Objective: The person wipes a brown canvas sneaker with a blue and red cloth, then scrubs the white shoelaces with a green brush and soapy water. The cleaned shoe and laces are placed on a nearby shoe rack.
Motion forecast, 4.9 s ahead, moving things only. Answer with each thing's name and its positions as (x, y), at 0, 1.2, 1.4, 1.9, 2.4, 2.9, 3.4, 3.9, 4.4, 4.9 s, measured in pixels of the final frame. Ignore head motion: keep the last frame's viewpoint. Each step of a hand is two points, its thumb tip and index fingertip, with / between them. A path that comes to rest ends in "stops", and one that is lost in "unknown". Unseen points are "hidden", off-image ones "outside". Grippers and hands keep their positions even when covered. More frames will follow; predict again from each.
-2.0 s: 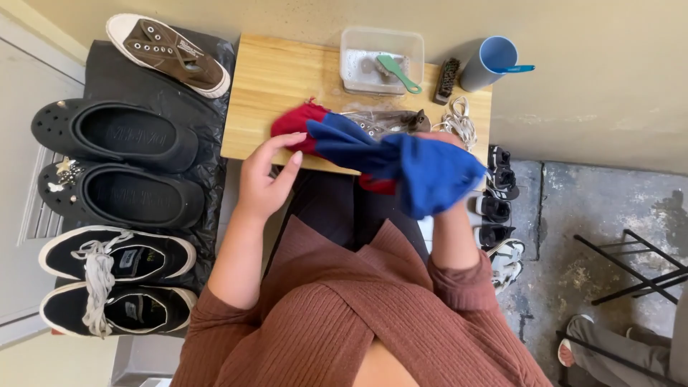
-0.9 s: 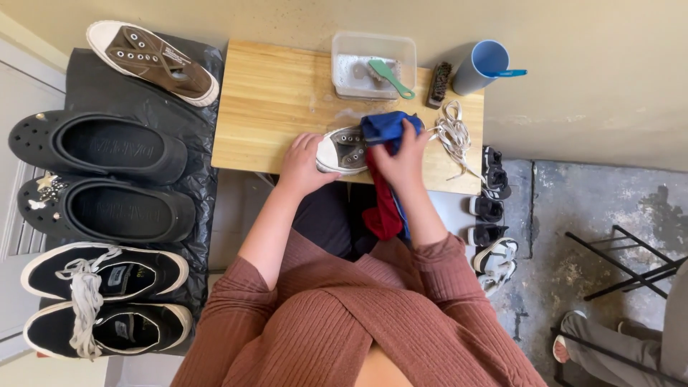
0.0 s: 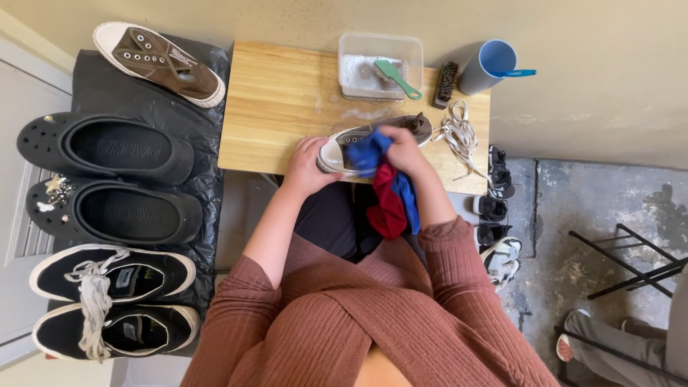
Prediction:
brown canvas sneaker: (371, 140) (377, 140) (377, 139) (371, 143) (382, 145) (368, 144) (379, 151) (377, 152) (380, 152) (378, 142)
blue and red cloth: (385, 185) (396, 193) (394, 191) (392, 195) (427, 190) (428, 187) (414, 190) (411, 190) (408, 189) (428, 185)
left hand: (342, 177)/(328, 140) (344, 174)/(328, 141) (344, 173)/(331, 142) (344, 174)/(329, 140) (363, 171)/(357, 137) (412, 143)/(404, 137) (411, 129)/(415, 129) (409, 128)/(418, 127) (390, 146)/(393, 138) (385, 177)/(393, 167)
right hand: (379, 140)/(372, 138) (367, 157)/(369, 151) (352, 160)/(354, 161) (381, 150)/(383, 147) (461, 143)/(456, 145) (458, 147)/(464, 135) (430, 142)/(430, 129) (422, 138)/(425, 132) (416, 145)/(422, 134) (452, 148)/(463, 146)

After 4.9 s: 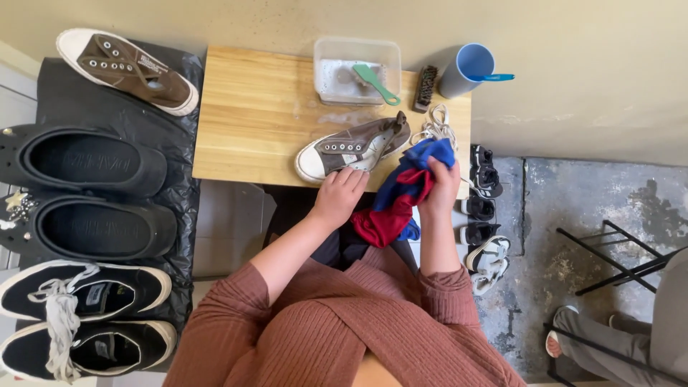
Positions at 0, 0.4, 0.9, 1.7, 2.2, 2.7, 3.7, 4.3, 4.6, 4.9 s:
brown canvas sneaker: (353, 148) (344, 149) (365, 142) (361, 143) (362, 143) (363, 145) (352, 153) (347, 150) stops
blue and red cloth: (404, 191) (370, 185) (361, 202) (359, 204) (359, 200) (362, 203) (378, 195) (442, 196) (440, 193) (436, 194)
left hand: (361, 183)/(368, 174) (342, 180)/(340, 157) (335, 186)/(304, 141) (336, 185)/(297, 142) (334, 185)/(297, 138) (336, 185)/(297, 138) (335, 186)/(299, 138) (408, 146)/(386, 139) (405, 131)/(393, 129) (400, 121)/(391, 124)
right hand: (427, 154)/(438, 152) (366, 137)/(365, 123) (338, 155)/(328, 148) (331, 170)/(318, 158) (331, 160)/(318, 146) (340, 174)/(336, 175) (378, 149)/(376, 141) (482, 171)/(488, 167) (472, 170)/(478, 168) (468, 170)/(475, 168)

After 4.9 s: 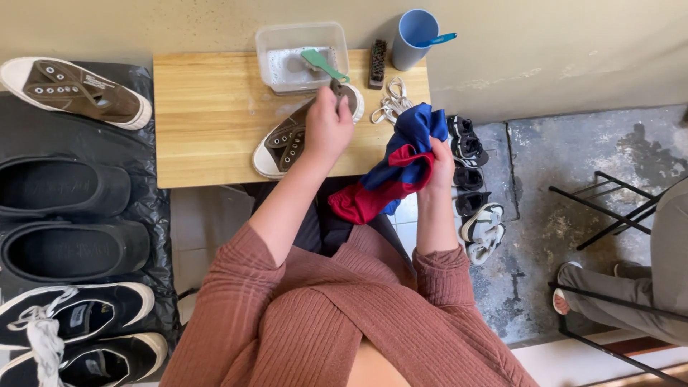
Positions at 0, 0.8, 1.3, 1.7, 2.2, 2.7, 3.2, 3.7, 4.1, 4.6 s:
brown canvas sneaker: (299, 134) (290, 134) (291, 137) (289, 141) (276, 118) (265, 125) (241, 133) (211, 140) (221, 144) (223, 147)
blue and red cloth: (396, 167) (308, 118) (316, 158) (302, 135) (322, 178) (297, 131) (288, 159) (244, 162) (273, 168) (296, 143)
left hand: (345, 100)/(337, 104) (291, 83)/(278, 86) (283, 87)/(283, 87) (279, 82)/(279, 78) (247, 83)/(240, 92) (253, 85)/(247, 87) (209, 98)/(201, 100) (183, 101)/(179, 113) (167, 113)/(160, 122) (171, 115)/(162, 120)
right hand: (423, 138)/(429, 135) (319, 101)/(304, 73) (307, 102)/(311, 77) (316, 128)/(297, 109) (356, 170)/(347, 164) (304, 96)/(302, 83) (299, 128)/(301, 125) (250, 134)/(245, 119) (283, 154)/(286, 147) (300, 102)/(301, 103)

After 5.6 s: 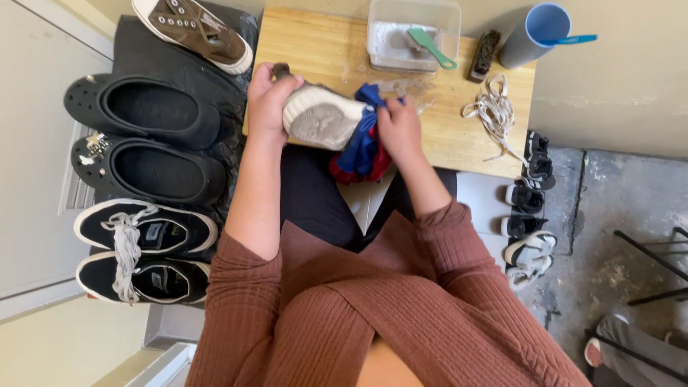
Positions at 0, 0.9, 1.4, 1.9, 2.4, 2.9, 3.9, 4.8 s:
brown canvas sneaker: (323, 115) (312, 109) (310, 133) (316, 147) (300, 156) (308, 147) (320, 135) (326, 137)
blue and red cloth: (363, 140) (370, 144) (363, 130) (385, 151) (330, 155) (334, 148) (364, 143) (427, 140)
left hand: (300, 79)/(283, 78) (268, 79)/(261, 83) (283, 105)/(268, 104) (286, 123)/(275, 122) (273, 110)/(278, 117) (295, 97)/(290, 90) (300, 90)/(293, 83) (298, 92)/(292, 88)
right hand: (382, 106)/(383, 115) (393, 121)/(385, 110) (375, 119)/(363, 112) (396, 126)/(394, 122) (343, 153)/(335, 157) (341, 143)/(316, 147) (380, 110)/(364, 117) unknown

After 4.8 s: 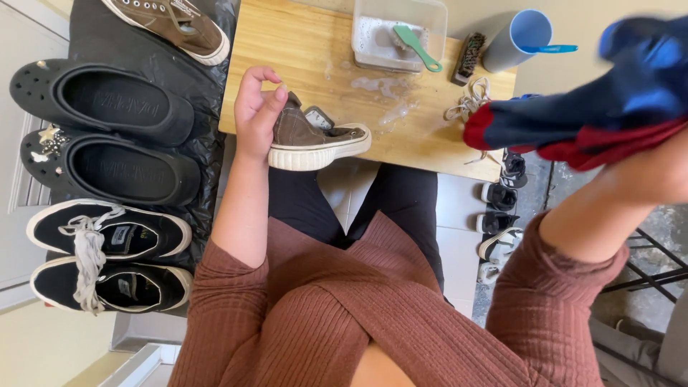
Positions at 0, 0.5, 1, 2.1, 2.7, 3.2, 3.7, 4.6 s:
brown canvas sneaker: (312, 138) (317, 136) (315, 139) (284, 137) (297, 135) (309, 129) (309, 104) (328, 68)
blue and red cloth: (413, 142) (439, 141) (456, 123) (336, 115) (450, 101) (439, 106) (378, 70) (406, 61)
left hand: (284, 89)/(276, 85) (285, 91)/(278, 87) (287, 99)/(279, 89) (234, 94)/(234, 111) (249, 105)/(250, 113) (258, 114)/(254, 113) (267, 93)/(264, 93) (266, 73)/(278, 64)

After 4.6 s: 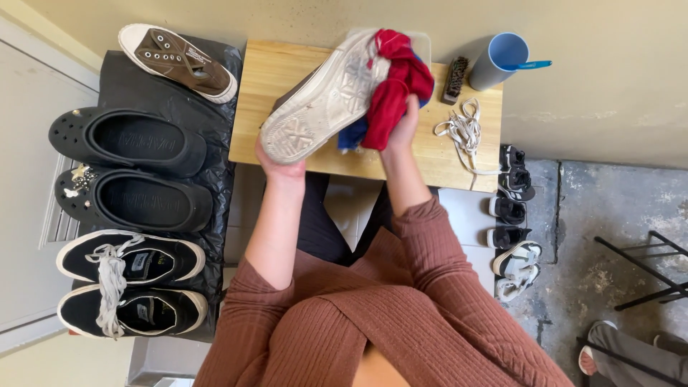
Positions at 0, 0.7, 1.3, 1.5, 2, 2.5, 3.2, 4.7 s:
brown canvas sneaker: (323, 99) (338, 106) (369, 104) (369, 107) (371, 121) (335, 108) (327, 106) (325, 75)
blue and red cloth: (392, 88) (393, 98) (442, 46) (432, 38) (414, 68) (427, 66) (392, 105) (373, 61)
left hand: (268, 107)/(278, 99) (293, 125)/(280, 135) (328, 147)/(316, 119) (355, 119)/(327, 69) (372, 176)/(334, 84) (336, 147)/(310, 93) (320, 138)/(302, 88) (353, 108)/(299, 64)
right hand: (402, 74)/(401, 76) (421, 67)/(423, 50) (403, 103)/(417, 56) (395, 94)/(412, 45) (402, 85)/(427, 56) (406, 85)/(415, 68) (414, 106)/(403, 102) (381, 71)/(376, 54)

